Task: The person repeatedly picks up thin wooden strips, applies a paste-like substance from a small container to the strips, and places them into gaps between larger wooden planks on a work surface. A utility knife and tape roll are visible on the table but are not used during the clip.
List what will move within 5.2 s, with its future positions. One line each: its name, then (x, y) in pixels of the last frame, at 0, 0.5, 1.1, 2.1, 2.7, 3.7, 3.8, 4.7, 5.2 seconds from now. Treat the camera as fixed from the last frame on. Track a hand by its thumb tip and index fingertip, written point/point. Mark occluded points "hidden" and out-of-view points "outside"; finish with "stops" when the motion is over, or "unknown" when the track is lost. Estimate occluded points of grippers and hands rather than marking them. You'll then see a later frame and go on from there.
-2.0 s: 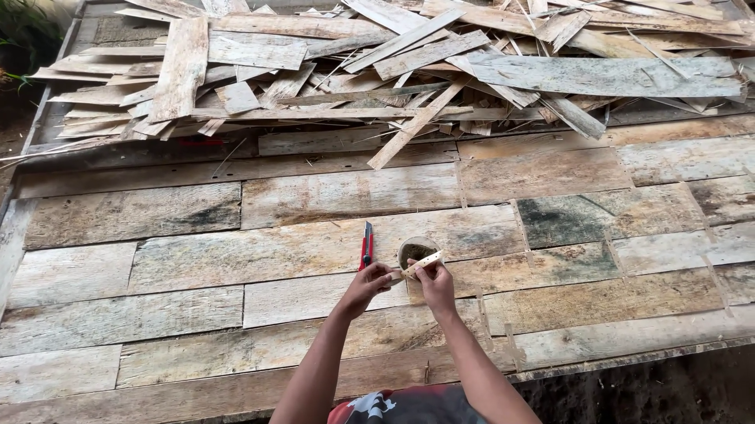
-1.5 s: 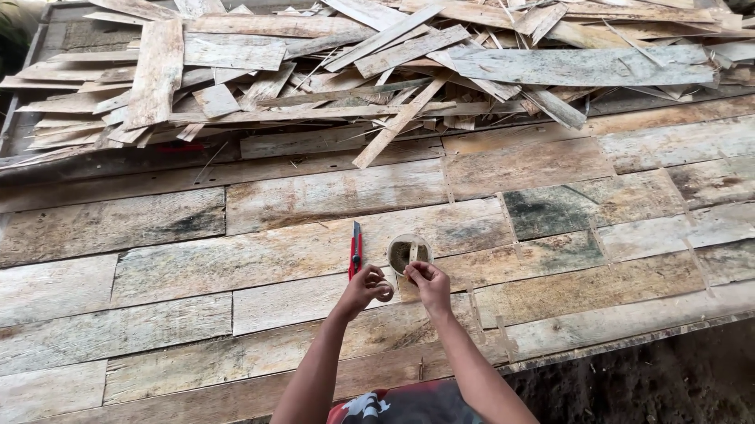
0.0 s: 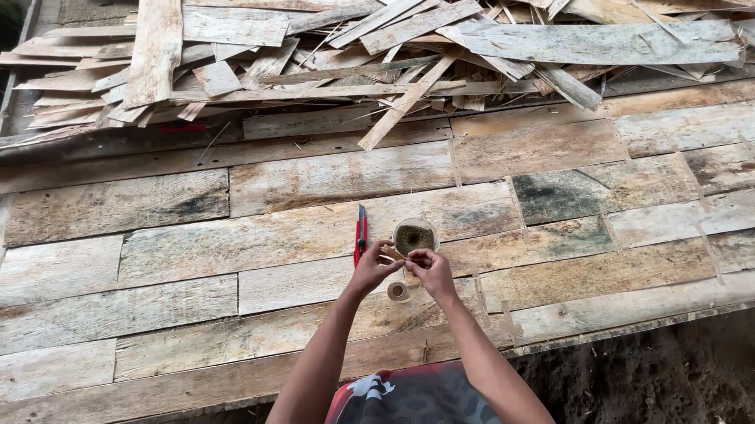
short strip of brown tape: (395, 256) (396, 257) (391, 259) (389, 255) (410, 247) (416, 234) (416, 235) (421, 240) (423, 243)
left hand: (404, 265)/(394, 244) (401, 269)/(398, 246) (401, 269)/(397, 245) (401, 285)/(392, 224) (390, 250)/(388, 226) (420, 274)/(424, 239) (418, 272)/(422, 235) (416, 267)/(416, 230) (419, 267)/(414, 228)
right hand: (405, 264)/(408, 254) (403, 268)/(406, 256) (398, 268)/(405, 257) (386, 260)/(386, 243) (422, 237)/(422, 232) (429, 245)/(433, 247) stops

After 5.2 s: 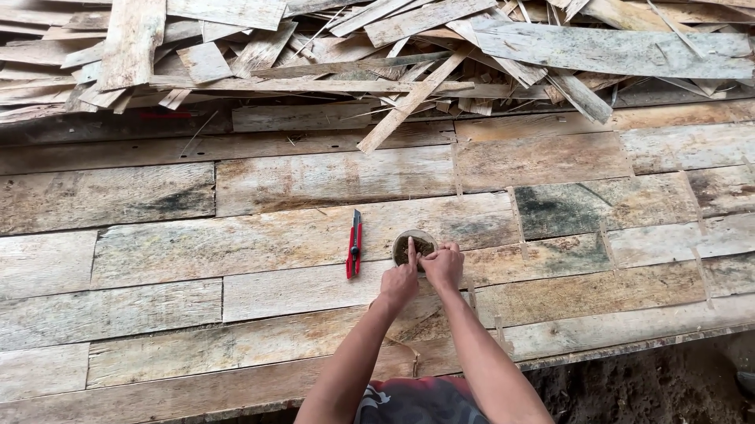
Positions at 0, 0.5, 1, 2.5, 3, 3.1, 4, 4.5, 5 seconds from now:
short strip of brown tape: (420, 256) (425, 259) (427, 254) (477, 168) (462, 135) (459, 132) (453, 134) (457, 132) (460, 132)
left hand: (414, 282)/(412, 241) (411, 281)/(412, 241) (415, 282)/(417, 240) (463, 173)/(463, 168) (448, 145)/(447, 142) (447, 142)/(445, 139) (444, 141)/(440, 140) (438, 139)/(439, 133) (447, 157)/(452, 139)
right hand: (422, 259)/(424, 261) (427, 264)/(435, 264) (426, 255)/(435, 257) (487, 171)/(486, 169) (473, 133)/(471, 132) (470, 128)/(468, 129) (461, 136)/(462, 135) (471, 128)/(466, 125) (473, 141)/(459, 126)

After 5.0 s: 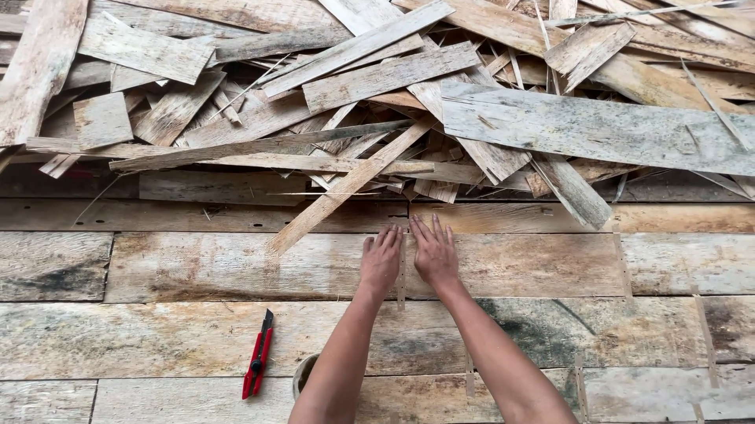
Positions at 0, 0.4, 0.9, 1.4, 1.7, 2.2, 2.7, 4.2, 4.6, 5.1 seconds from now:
left hand: (391, 256)/(402, 232) (384, 262)/(400, 231) (337, 298)/(328, 286) (242, 405)/(251, 421) (267, 422)/(285, 390) (307, 402)/(316, 377) (266, 399)/(265, 384) outside/(287, 392) outside/(283, 394) outside/(279, 391)
right hand: (423, 242)/(410, 220) (418, 239)/(417, 218) (409, 307)/(403, 309) (351, 411)/(350, 417) outside outside/(294, 393) outside outside outside outside

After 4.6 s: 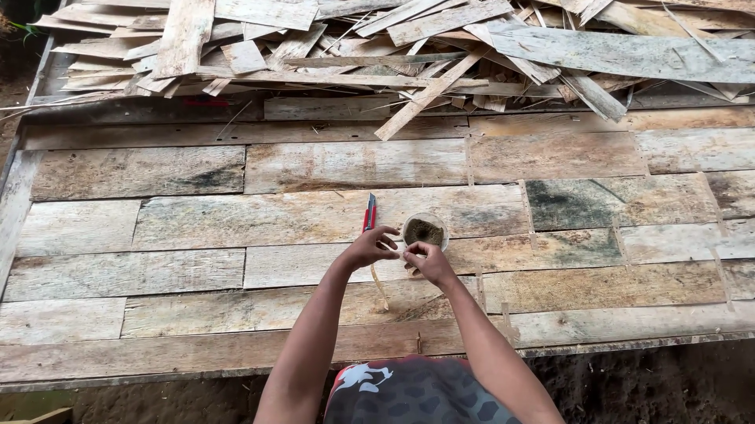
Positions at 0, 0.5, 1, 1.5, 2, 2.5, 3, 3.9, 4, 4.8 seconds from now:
roll of brown paper tape: (413, 259) (418, 262) hidden hidden hidden (407, 258) (390, 286) hidden hidden (407, 293)
long strip of brown tape: (379, 283) (398, 256) (393, 253) (394, 254) (392, 251) (351, 256) (361, 241) (380, 227) (379, 228) (437, 221)
left hand: (398, 259)/(399, 234) (389, 260)/(393, 237) (394, 259)/(397, 239) (394, 258)/(397, 235) (390, 254)/(394, 227) (378, 245)/(369, 215) (379, 234)/(363, 206) (370, 212)/(373, 200) (367, 211)/(370, 199) (353, 242)/(354, 235)
right hand: (404, 255)/(403, 255) (411, 261)/(414, 257) (398, 256)/(399, 250) (395, 259)/(395, 253) (393, 254)/(394, 252) (393, 261)/(395, 257) (380, 288)/(380, 280) (363, 262)/(368, 260) (373, 258)/(375, 255) (445, 248)/(454, 242)

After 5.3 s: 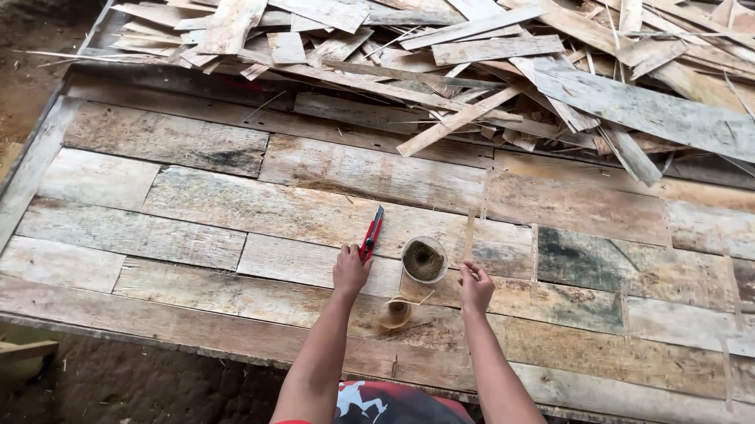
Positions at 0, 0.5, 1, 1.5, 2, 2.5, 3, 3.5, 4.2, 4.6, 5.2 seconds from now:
red utility knife: (370, 234) (355, 235) (254, 223) (197, 220) (199, 214) stops
small plastic cup with brown contents: (423, 259) (426, 260) (362, 249) (285, 259) stops
long strip of brown tape: (468, 239) (458, 237) (397, 228) (319, 238) (288, 205) (242, 196) (253, 160) (261, 154) (260, 152) (259, 154) (241, 238)
left hand: (372, 262)/(358, 252) (362, 257)/(352, 253) (271, 245)/(264, 240) (208, 246)/(199, 240) (236, 216)/(239, 214) (245, 170)/(249, 164) (261, 137)/(265, 136) (274, 134)/(275, 132) (269, 128)/(268, 126) (270, 132)/(270, 130) (256, 213)/(255, 210)
right hand: (459, 267)/(465, 262) (445, 266)/(454, 257) (379, 264)/(395, 253) (296, 270)/(315, 260) (282, 237)/(292, 232) (236, 222)/(246, 217) (238, 182)/(252, 185) (246, 170)/(255, 174) (249, 169)/(262, 175) (246, 173)/(256, 176) (221, 265)/(229, 266)

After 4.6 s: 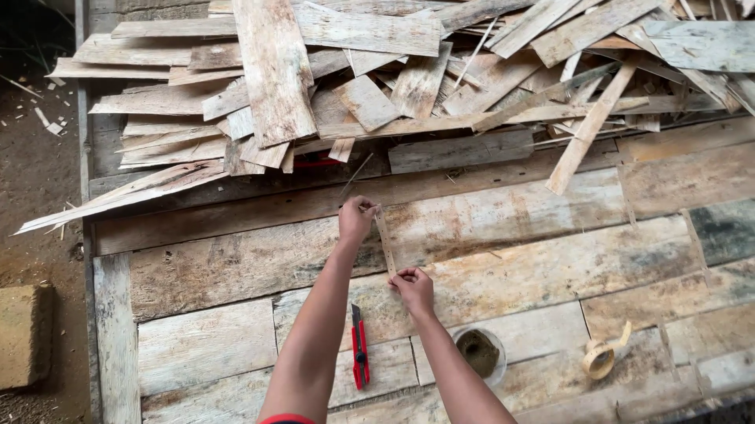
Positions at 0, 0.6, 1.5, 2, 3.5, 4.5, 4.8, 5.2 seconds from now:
long strip of brown tape: (385, 244) (415, 351) (450, 368) (455, 374) (473, 358) (461, 348) stops
left hand: (379, 209)/(375, 206) (407, 311)/(405, 307) (404, 379)/(402, 369) (402, 385)/(405, 382) (465, 405)/(487, 369) (466, 408)/(487, 377) (474, 415)/(494, 382) (470, 410)/(494, 381)
right hand: (392, 278)/(400, 273) (423, 397)/(426, 391) (456, 404)/(457, 397) (457, 413)/(458, 406) (493, 366)/(493, 365) (496, 369)/(499, 367) (493, 367)/(496, 368) (486, 363)/(491, 363)

